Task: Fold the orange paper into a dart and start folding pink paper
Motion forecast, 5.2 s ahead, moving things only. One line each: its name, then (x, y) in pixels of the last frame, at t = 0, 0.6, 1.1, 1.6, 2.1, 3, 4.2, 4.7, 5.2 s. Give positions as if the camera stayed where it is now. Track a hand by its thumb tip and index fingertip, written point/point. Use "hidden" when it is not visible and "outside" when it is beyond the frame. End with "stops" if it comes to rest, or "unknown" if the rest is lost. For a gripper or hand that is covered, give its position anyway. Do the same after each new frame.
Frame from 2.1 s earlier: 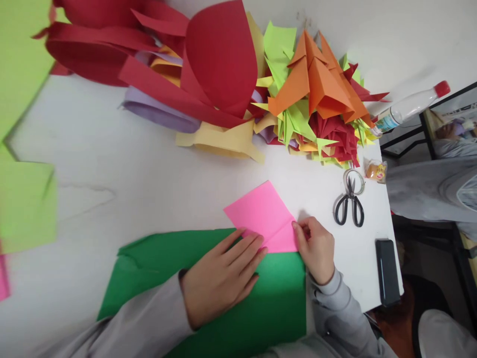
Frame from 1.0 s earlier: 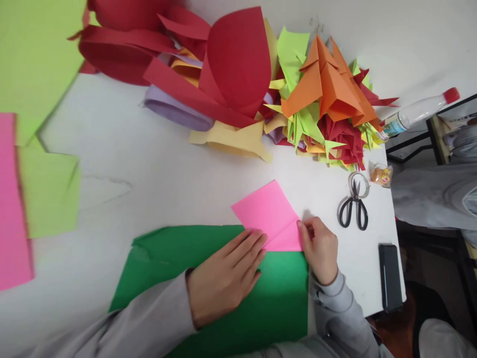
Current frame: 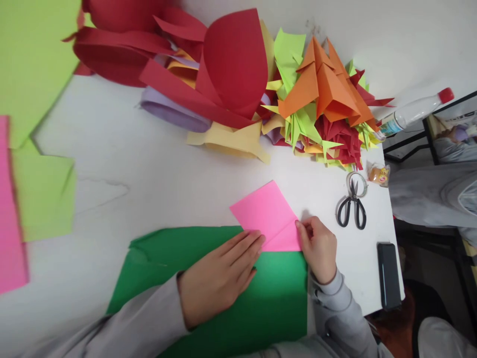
left hand: (258, 267)/(266, 250) (259, 270)/(264, 262) (264, 274)/(273, 254) (268, 290)/(268, 267) (267, 284)/(268, 264) (275, 279)/(275, 250) (272, 289)/(274, 251) (273, 287)/(274, 252) (275, 279)/(275, 251)
right hand: (300, 222)/(302, 229) (301, 223)/(295, 219) (289, 236)/(293, 219) (283, 240)/(295, 219) (283, 241)/(294, 219) (282, 241)/(295, 219) (308, 242)/(318, 218) (314, 244)/(323, 223) (326, 247)/(328, 227)

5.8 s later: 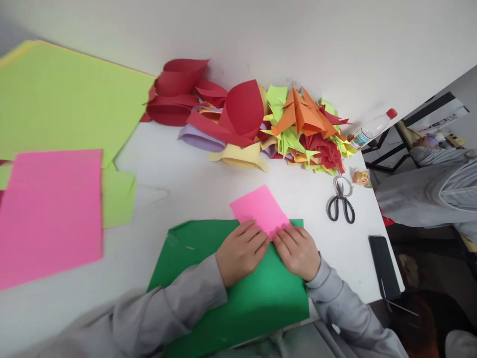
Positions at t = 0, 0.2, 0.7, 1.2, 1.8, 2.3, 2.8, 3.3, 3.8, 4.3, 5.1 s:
small folded pink paper: (262, 211) (257, 211) (243, 202) (243, 203) (247, 205) (255, 206) (250, 207) (234, 210) (233, 209) (250, 207) (236, 208)
left hand: (267, 243)/(269, 244) (265, 242)/(267, 244) (250, 228)/(255, 232) (252, 229)/(254, 233) (262, 238)/(263, 241) (250, 227)/(251, 233) (260, 239)/(260, 238) (256, 244)/(261, 247) (254, 242)/(260, 243) (251, 235)/(255, 236) (251, 235)/(259, 236)
right hand: (278, 244)/(273, 238) (271, 242)/(267, 239) (289, 227)/(286, 228) (285, 230)/(282, 222) (275, 238)/(268, 237) (288, 232)/(279, 228) (281, 237)/(273, 236) (279, 237)/(271, 235) (277, 238)/(271, 231) (286, 236)/(276, 231) (283, 236)/(276, 233)

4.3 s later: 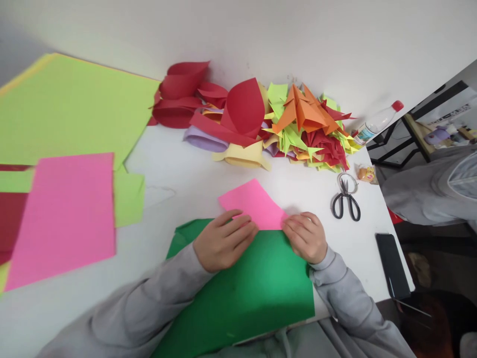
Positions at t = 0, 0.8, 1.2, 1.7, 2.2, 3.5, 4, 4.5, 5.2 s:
small folded pink paper: (253, 205) (239, 206) (238, 207) (247, 208) (261, 216) (278, 218) stops
left hand: (255, 232)/(258, 234) (255, 233)/(262, 234) (248, 233)/(261, 232) (220, 222)/(231, 210) (246, 214)/(251, 193) (263, 251)/(272, 243) (260, 251)/(273, 243) (263, 251)/(273, 245) (263, 254)/(274, 245)
right hand: (290, 233)/(279, 228) (287, 233)/(279, 230) (291, 231)/(287, 221) (317, 216)/(312, 212) (279, 239)/(268, 238) (291, 212)/(297, 217) stops

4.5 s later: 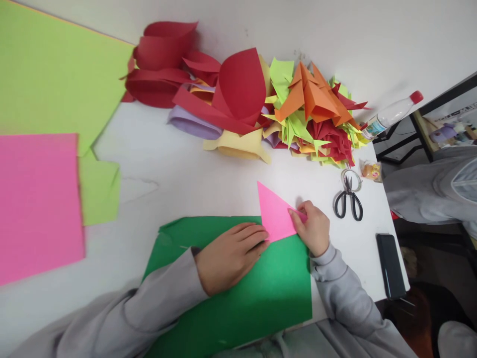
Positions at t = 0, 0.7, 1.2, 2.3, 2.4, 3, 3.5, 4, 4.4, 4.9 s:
left hand: (261, 253)/(271, 246) (260, 256)/(273, 247) (254, 255)/(269, 247) (267, 253)/(279, 244) (268, 254)/(280, 243) (270, 257)/(280, 242) (268, 256)/(279, 242) (268, 255)/(278, 243) (271, 254)/(278, 243) (272, 240)/(271, 238)
right hand: (291, 210)/(298, 212) (291, 209)/(298, 213) (291, 210)/(297, 213) (291, 209)/(297, 213) (291, 209)/(297, 213) (285, 220)/(297, 205) (291, 227)/(307, 200) (319, 224)/(319, 201) (325, 215)/(323, 201) (281, 236)/(277, 232)

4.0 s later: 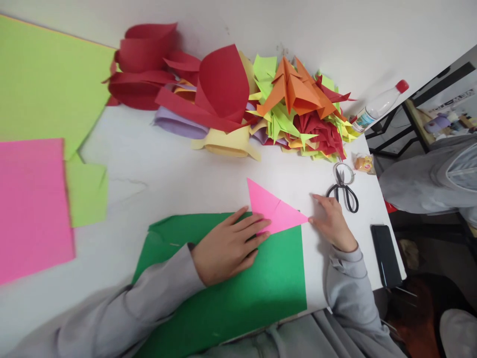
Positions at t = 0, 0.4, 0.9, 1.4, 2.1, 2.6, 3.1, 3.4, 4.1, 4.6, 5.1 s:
small folded pink paper: (273, 211) (273, 211) (260, 207) (257, 208) (259, 210) (255, 206) (256, 211) (251, 211) (262, 213) stops
left hand: (260, 250)/(270, 238) (262, 248)/(270, 238) (262, 235)/(262, 233) (258, 242)/(261, 241) (247, 238)/(252, 242) (239, 230)/(243, 235) (253, 242)/(255, 243) (256, 248)/(261, 247) (251, 244)/(253, 247) (250, 247)/(254, 248) (246, 248)/(256, 246)
right hand: (312, 218)/(311, 195) (317, 209)/(314, 195) (272, 231)/(268, 227) (265, 237)/(266, 240) (281, 231)/(273, 228) (304, 212)/(299, 211) (271, 233)/(262, 229) (267, 239)/(261, 237) (281, 231)/(271, 226) stops

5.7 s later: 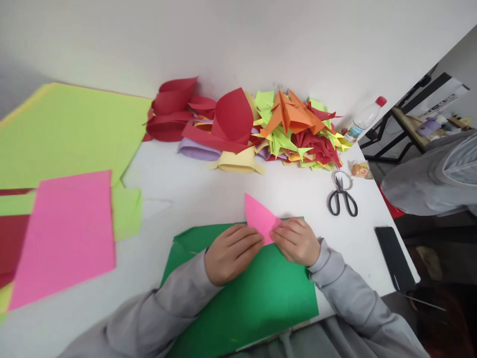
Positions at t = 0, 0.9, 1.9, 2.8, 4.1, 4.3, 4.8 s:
small folded pink paper: (261, 219) (259, 221) (264, 225) (268, 224) (266, 227) (269, 226) (274, 225)
left hand: (257, 248)/(266, 246) (258, 248)/(267, 249) (254, 246)/(263, 247) (256, 262)/(264, 260) (257, 255)/(258, 263) (252, 254)/(259, 256) (255, 256)/(263, 255)
right hand: (275, 239)/(268, 238) (270, 243)/(263, 239) (274, 242)/(266, 238) (269, 251)/(262, 245) (278, 239)/(269, 233) (280, 237)/(270, 230) (266, 255)/(261, 252)

